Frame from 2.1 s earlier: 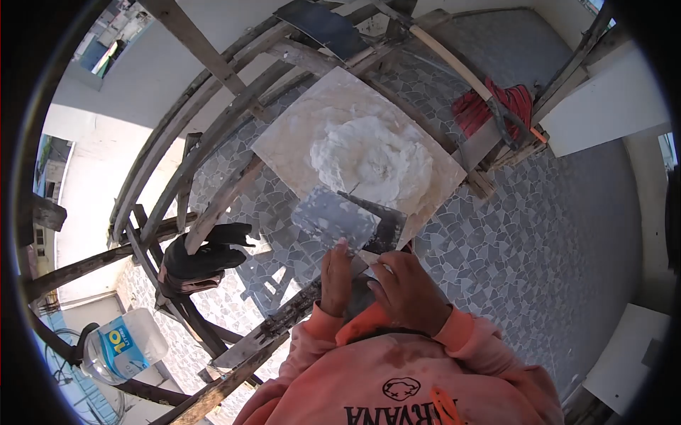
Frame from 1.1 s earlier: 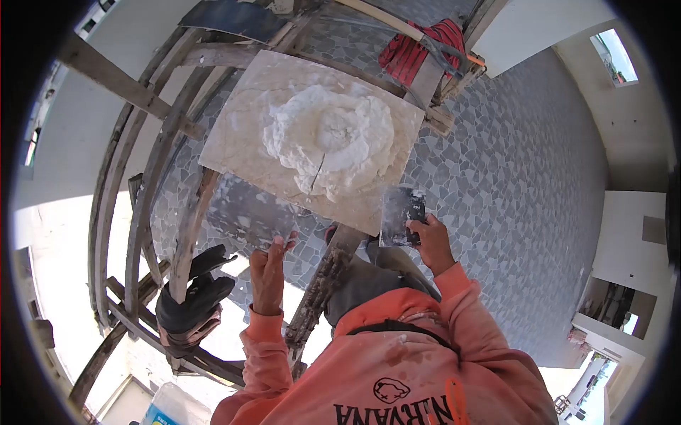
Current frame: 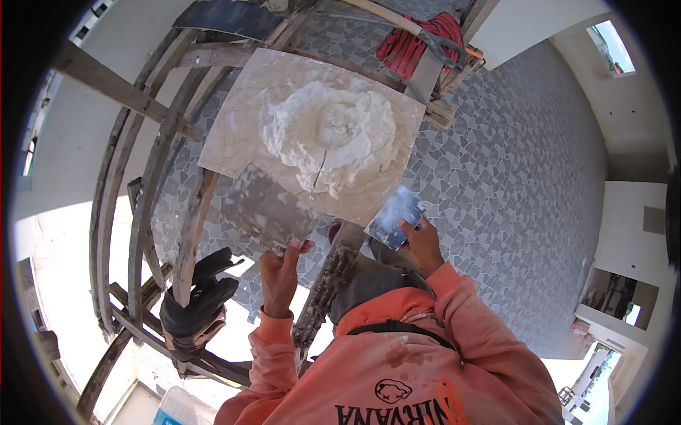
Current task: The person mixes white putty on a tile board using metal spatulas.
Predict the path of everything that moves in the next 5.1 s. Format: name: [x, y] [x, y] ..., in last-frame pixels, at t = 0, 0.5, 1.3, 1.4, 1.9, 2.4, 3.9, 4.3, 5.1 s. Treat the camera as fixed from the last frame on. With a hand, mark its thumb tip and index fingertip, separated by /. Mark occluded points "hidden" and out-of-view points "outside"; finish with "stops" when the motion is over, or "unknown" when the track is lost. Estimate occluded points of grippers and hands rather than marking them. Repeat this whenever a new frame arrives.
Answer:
wide gray metal spatula: [269, 208] [274, 207] [275, 205] [275, 206] [272, 210] [251, 185] [248, 199] [258, 199] [255, 222]
smaller dark metal spatula: [395, 218] [393, 215] [378, 198] [377, 197] [377, 197] [382, 188] [390, 184] [372, 142] [351, 147]
left hand: [295, 240]/[306, 245] [299, 239]/[310, 244] [303, 241]/[312, 248] [303, 241]/[312, 248] [298, 244]/[308, 248] [274, 221]/[275, 226] [234, 215]/[237, 213] [247, 211]/[247, 212] [250, 233]/[252, 232]
right hand: [401, 219]/[401, 219] [399, 216]/[404, 218] [382, 200]/[384, 202] [380, 198]/[381, 200] [379, 197]/[380, 195] [387, 186]/[387, 185] [390, 180]/[392, 179] [375, 143]/[379, 145] [366, 158]/[363, 151]

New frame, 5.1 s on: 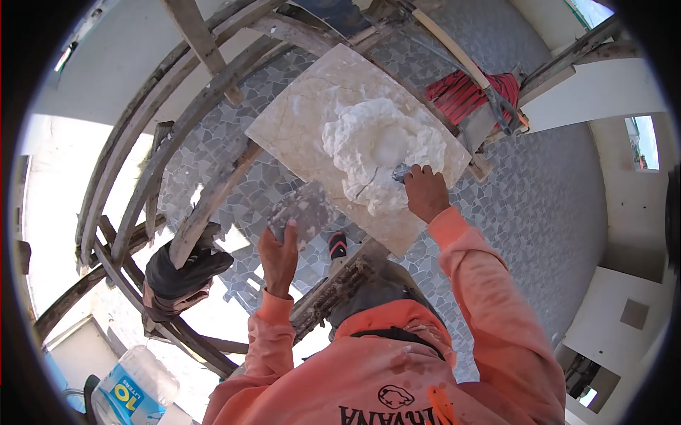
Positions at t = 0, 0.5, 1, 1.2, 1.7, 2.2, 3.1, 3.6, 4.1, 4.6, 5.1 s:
wide gray metal spatula: [299, 214] [300, 236] [342, 255] [371, 259] [352, 287] [345, 277] [352, 267] [346, 279] [347, 281] [351, 278] [354, 270]
smaller dark metal spatula: [403, 173] [378, 135] [376, 137] [377, 143] [373, 121] [372, 122] [359, 145] [368, 124] [372, 108] [385, 125] [396, 121]
left hand: [292, 223]/[290, 222] [291, 247]/[290, 245] [343, 271]/[338, 270] [373, 276]/[369, 274] [354, 304]/[347, 298] [345, 291]/[338, 285] [350, 282]/[343, 278] [345, 293]/[340, 289] [348, 296]/[342, 290] [350, 296]/[343, 288] [352, 287]/[346, 284]
right hand: [414, 188]/[413, 181] [394, 145]/[386, 138] [395, 136]/[387, 136] [400, 144]/[392, 144] [397, 124]/[376, 125] [395, 127]/[378, 127] [379, 145]/[372, 146] [390, 127]/[374, 128] [394, 108]/[372, 112] [400, 124]/[384, 125] [419, 126]/[401, 125]

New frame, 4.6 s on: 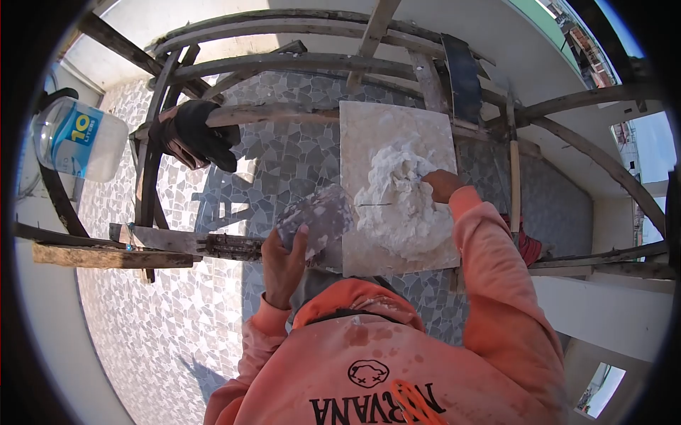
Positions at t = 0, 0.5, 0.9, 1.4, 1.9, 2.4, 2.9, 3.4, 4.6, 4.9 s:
wide gray metal spatula: [315, 221] [321, 221] [317, 223] [328, 225] [327, 224] [427, 205] [437, 187] [452, 207] [414, 194] [430, 203]
smaller dark metal spatula: [425, 183] [433, 189] [435, 185] [436, 179] [433, 193] [436, 221] [437, 232] [452, 231] [449, 268] [441, 254]
mound of white putty: [402, 201] [403, 201] [405, 202] [404, 200] [407, 201] [403, 190] [414, 202] [425, 194] [440, 212] [443, 212]
left hand: [303, 228]/[301, 224] [309, 226]/[306, 226] [303, 233]/[300, 230] [317, 232]/[313, 230] [315, 232]/[311, 231] [420, 218]/[417, 205] [429, 202]/[418, 185] [441, 210]/[438, 206] [411, 191]/[410, 186] [430, 201]/[423, 193]
right hand: [434, 191]/[424, 183] [445, 205]/[433, 195] [452, 194]/[441, 182] [446, 193]/[433, 183] [443, 208]/[431, 199] [443, 216]/[442, 212] [445, 228]/[440, 228] [456, 226]/[447, 220] [456, 267]/[454, 260] [446, 253]/[448, 245]

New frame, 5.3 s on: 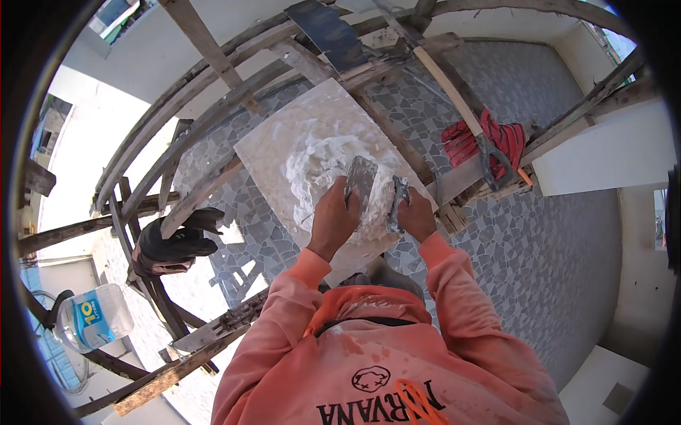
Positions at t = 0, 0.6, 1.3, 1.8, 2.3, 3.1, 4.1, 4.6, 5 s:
wide gray metal spatula: [360, 184] [303, 197] [304, 203] [318, 209] [337, 209] [333, 186] [328, 182] [284, 189] [289, 187]
smaller dark metal spatula: [398, 204] [355, 190] [405, 206] [386, 242] [363, 234] [340, 192] [336, 250] [312, 238] [310, 218]
mound of white putty: [343, 186] [341, 174] [352, 202] [347, 196] [329, 188] [322, 186] [337, 190] [309, 190] [289, 181]
left hand: [356, 194]/[347, 185] [299, 199]/[291, 199] [301, 205]/[293, 203] [313, 213]/[303, 210] [329, 222]/[323, 212] [320, 208]/[317, 194] [312, 195]/[312, 184] [268, 200]/[269, 190] [271, 198]/[277, 186]
right hand: [401, 201]/[404, 196] [339, 205]/[352, 194] [412, 207]/[411, 198] [390, 246]/[390, 243] [365, 230]/[359, 227] [330, 200]/[325, 202] [342, 261]/[346, 260] [314, 242]/[315, 238] [311, 217]/[312, 207]

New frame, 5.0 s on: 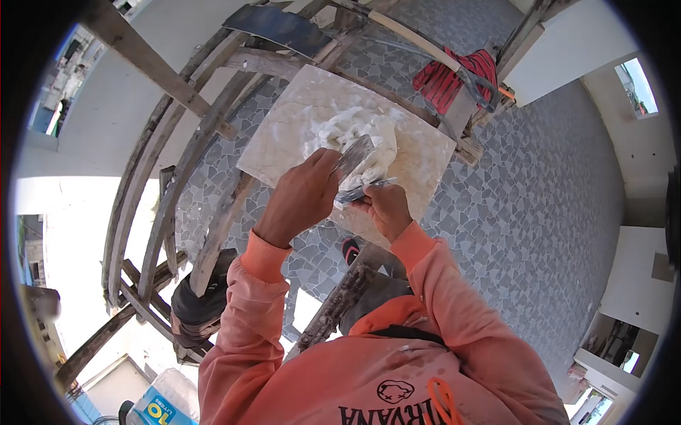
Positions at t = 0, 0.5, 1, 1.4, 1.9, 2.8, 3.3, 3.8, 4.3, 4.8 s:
wide gray metal spatula: [352, 157] [362, 145] [373, 156] [359, 144] [325, 143] [287, 162] [302, 187] [291, 196] [291, 207] [293, 233]
smaller dark metal spatula: [363, 191] [355, 174] [389, 193] [360, 212] [350, 194] [339, 175] [366, 157] [352, 162] [386, 152] [386, 95]
left hand: [337, 175]/[337, 162] [346, 155]/[346, 145] [358, 169]/[361, 158] [345, 157]/[346, 142] [311, 158]/[305, 148] [276, 178]/[271, 166] [291, 203]/[283, 193] [281, 207]/[272, 199] [281, 218]/[272, 213] [286, 242]/[281, 249]
right hand: [365, 190]/[358, 181] [362, 165]/[354, 160] [399, 198]/[393, 195] [362, 220]/[362, 221] [350, 195]/[347, 190] [353, 168]/[343, 162] [363, 185]/[368, 162] [366, 191]/[367, 174] [378, 171]/[378, 164] [400, 83]/[397, 75]

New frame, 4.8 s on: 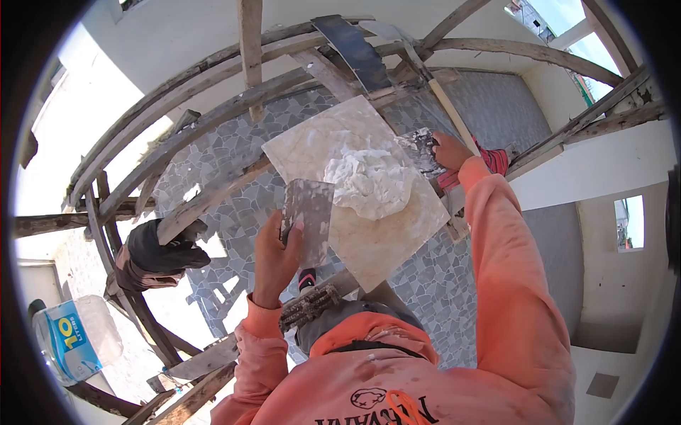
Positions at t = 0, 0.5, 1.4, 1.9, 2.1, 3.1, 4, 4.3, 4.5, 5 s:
wide gray metal spatula: [309, 221] [358, 241] [400, 250] [392, 257] [387, 254] [399, 272] [399, 249] [402, 266] [406, 284] [408, 276]
smaller dark metal spatula: [419, 152] [391, 136] [396, 163] [392, 174] [401, 163] [360, 152] [392, 153] [329, 136] [322, 172] [347, 178]
mound of white putty: [370, 183] [367, 182] [389, 183] [383, 188] [391, 184] [377, 185] [395, 184] [393, 186] [391, 189] [418, 194]
left hand: [299, 226]/[289, 230] [355, 246]/[348, 246] [397, 259]/[388, 260] [390, 265]/[381, 264] [385, 263]/[376, 263] [399, 278]/[395, 285] [399, 257]/[385, 256] [405, 275]/[394, 276] [408, 291]/[399, 295] [409, 284]/[401, 288]
right hand: [435, 148]/[435, 141] [394, 129]/[389, 124] [406, 163]/[395, 162] [419, 178]/[407, 177] [419, 153]/[408, 149] [356, 148]/[352, 147] [408, 139]/[394, 140] [329, 125]/[318, 129] [315, 165]/[309, 171] [355, 163]/[346, 175]

